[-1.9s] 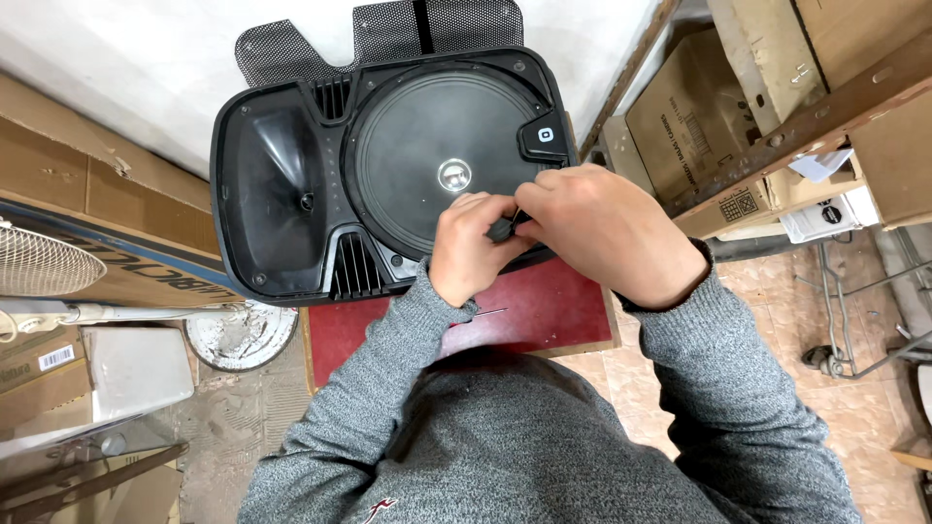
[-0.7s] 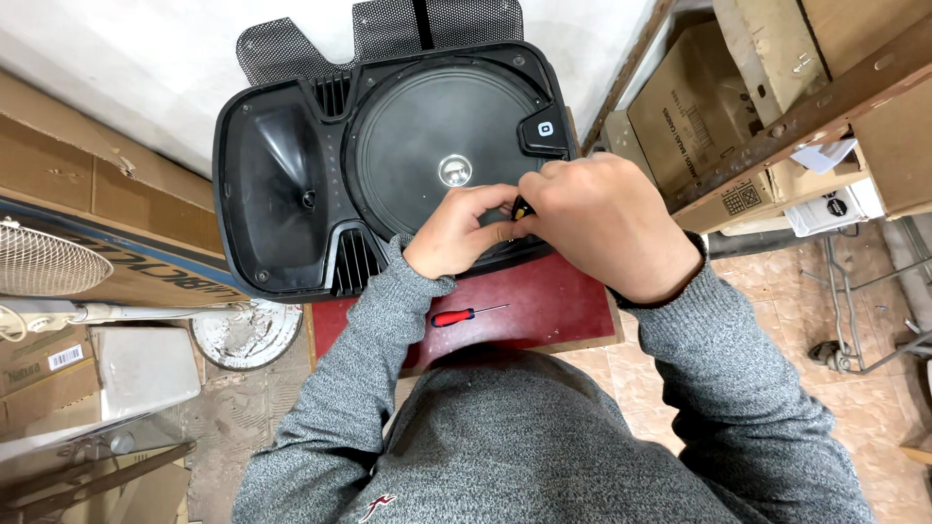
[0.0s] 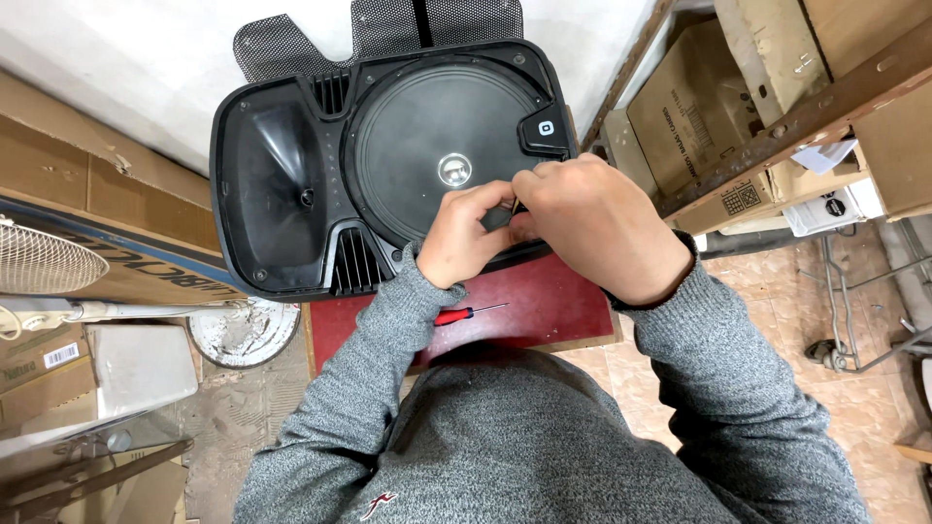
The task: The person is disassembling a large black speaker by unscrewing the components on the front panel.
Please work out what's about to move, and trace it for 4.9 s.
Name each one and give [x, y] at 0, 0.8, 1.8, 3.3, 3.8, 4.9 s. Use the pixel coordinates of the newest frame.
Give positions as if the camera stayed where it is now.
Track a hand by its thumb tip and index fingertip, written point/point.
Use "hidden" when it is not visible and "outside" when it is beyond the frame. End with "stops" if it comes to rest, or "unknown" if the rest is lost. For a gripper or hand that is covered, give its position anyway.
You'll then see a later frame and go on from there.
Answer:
left hand: [530, 227]/[525, 200] [518, 223]/[504, 211] [522, 223]/[516, 202] [521, 235]/[512, 220] [520, 229]/[525, 209] [519, 235]/[518, 209]

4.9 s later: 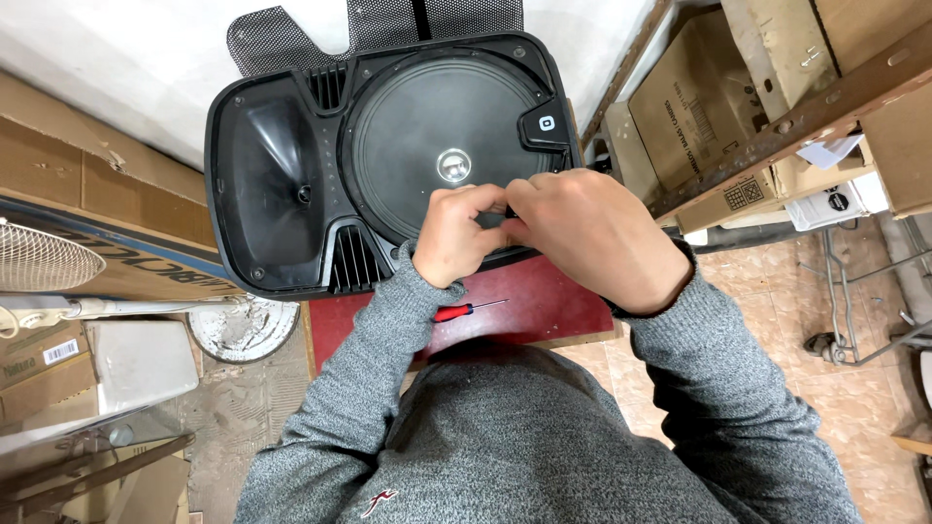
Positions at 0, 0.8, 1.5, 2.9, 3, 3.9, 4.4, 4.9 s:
left hand: [520, 231]/[518, 204] [519, 227]/[515, 211] [521, 222]/[513, 196] [527, 229]/[520, 208] [525, 228]/[527, 210] [531, 225]/[536, 194] [523, 230]/[521, 208] [521, 225]/[527, 201]
right hand: [507, 222]/[543, 219] [503, 218]/[532, 217] [501, 226]/[547, 207] [535, 210]/[531, 217] [528, 212]/[538, 212] [516, 213]/[542, 212] [515, 222]/[545, 221] [507, 224]/[544, 216]

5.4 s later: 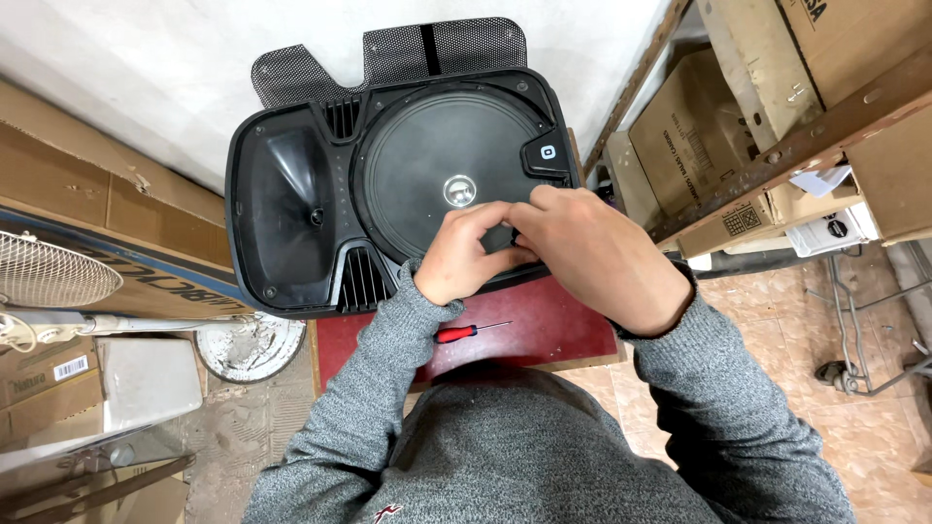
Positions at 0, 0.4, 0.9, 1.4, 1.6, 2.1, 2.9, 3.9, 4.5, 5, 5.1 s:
right hand: [527, 234]/[542, 242] [512, 226]/[548, 230] [508, 248]/[543, 233] [524, 249]/[539, 240] [515, 245]/[554, 240] [521, 241]/[545, 236] [516, 242]/[537, 235] [504, 231]/[543, 241] [509, 234]/[531, 234] [507, 234]/[537, 226] [513, 242]/[532, 232]

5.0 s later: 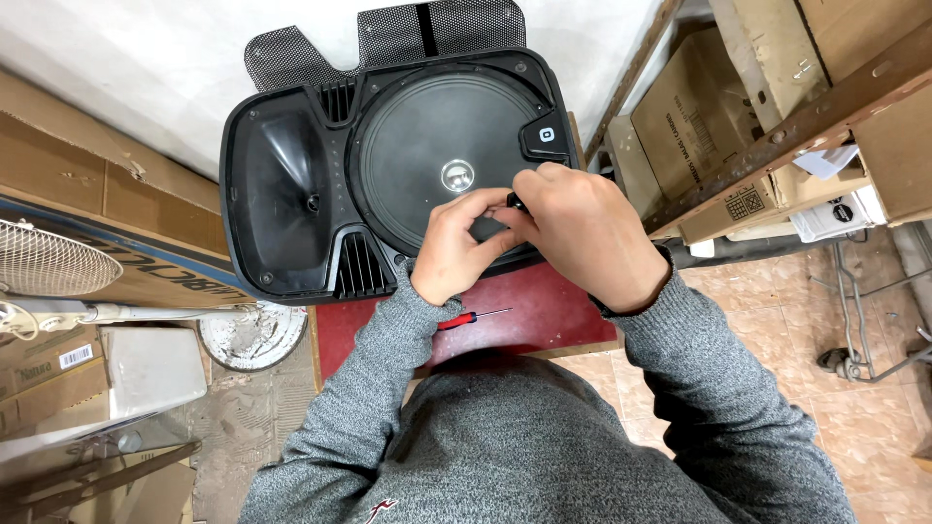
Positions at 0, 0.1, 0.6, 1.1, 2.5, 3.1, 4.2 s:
black and yellow screwdriver: [514, 201] [509, 208] [511, 209] [510, 218] [528, 221] [576, 204] [634, 205]
left hand: [520, 230]/[516, 197] [523, 232]/[528, 204] [523, 234]/[509, 206] [529, 241]/[503, 213] [504, 243]/[509, 231] [515, 240]/[503, 236] [483, 297]/[478, 306]
right hand: [505, 219]/[536, 211] [511, 227]/[530, 217] [519, 238]/[540, 215] [504, 234]/[540, 226] [583, 210]/[542, 210] [614, 204]/[582, 195] [671, 206]/[645, 185]

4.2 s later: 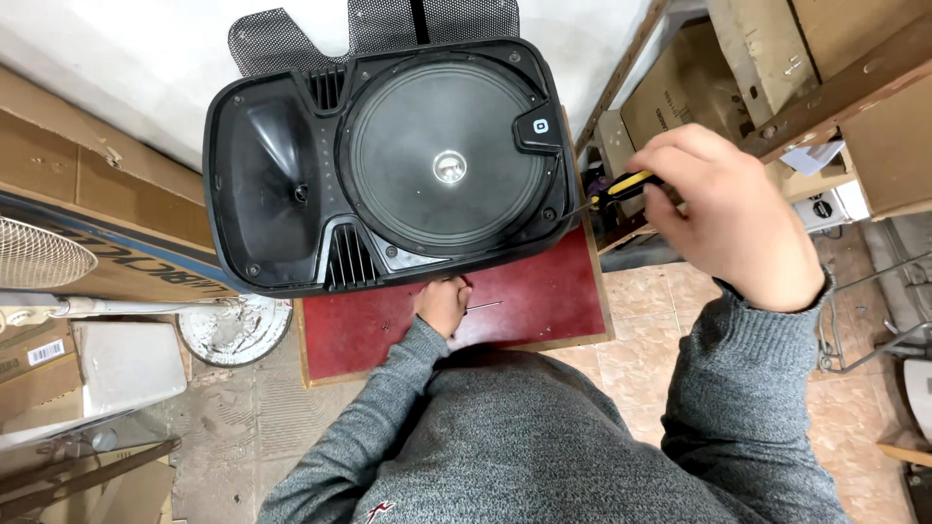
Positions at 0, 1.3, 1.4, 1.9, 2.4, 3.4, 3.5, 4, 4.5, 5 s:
black and yellow screwdriver: [623, 188] [697, 107] [692, 110] [628, 98] [590, 115] [581, 118] [579, 120] [577, 116] [576, 112] [580, 109]
left hand: [469, 286]/[464, 295] [475, 298]/[465, 292] [494, 312]/[486, 295] [512, 188]/[513, 193] [586, 142]/[589, 102] [576, 142]/[579, 116] [577, 143]/[581, 112] [579, 137]/[591, 98] [585, 140]/[591, 106] [577, 130]/[583, 100]
right hand: [659, 189]/[635, 167] [714, 109]/[734, 70] [723, 108]/[740, 65] [646, 102]/[656, 67] [593, 110]/[609, 76] [580, 110]/[589, 77] [573, 111]/[585, 77] [566, 109]/[607, 123] [572, 108]/[616, 130] [554, 119]/[619, 129]

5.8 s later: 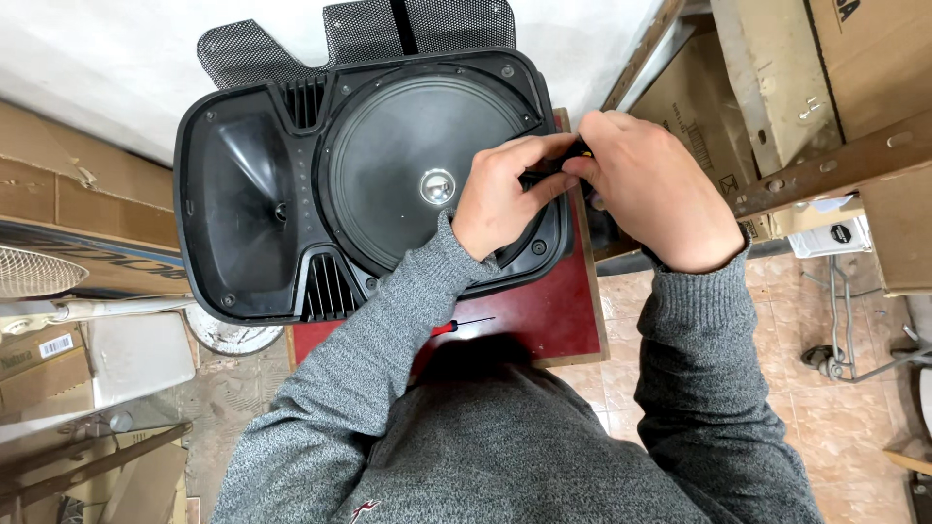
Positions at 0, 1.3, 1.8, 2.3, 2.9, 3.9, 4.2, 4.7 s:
left hand: [575, 177]/[576, 139] [559, 186]/[552, 170] [570, 180]/[569, 147] [556, 181]/[563, 148] [561, 182]/[568, 154] [566, 184]/[558, 165] [561, 184]/[554, 164] [555, 180]/[548, 175]
right hand: [566, 162]/[604, 165] [550, 152]/[602, 174] [574, 166]/[583, 178] [550, 146]/[604, 173] [551, 168]/[592, 172] [554, 174]/[587, 171] [543, 170]/[586, 174] [537, 171]/[607, 175]

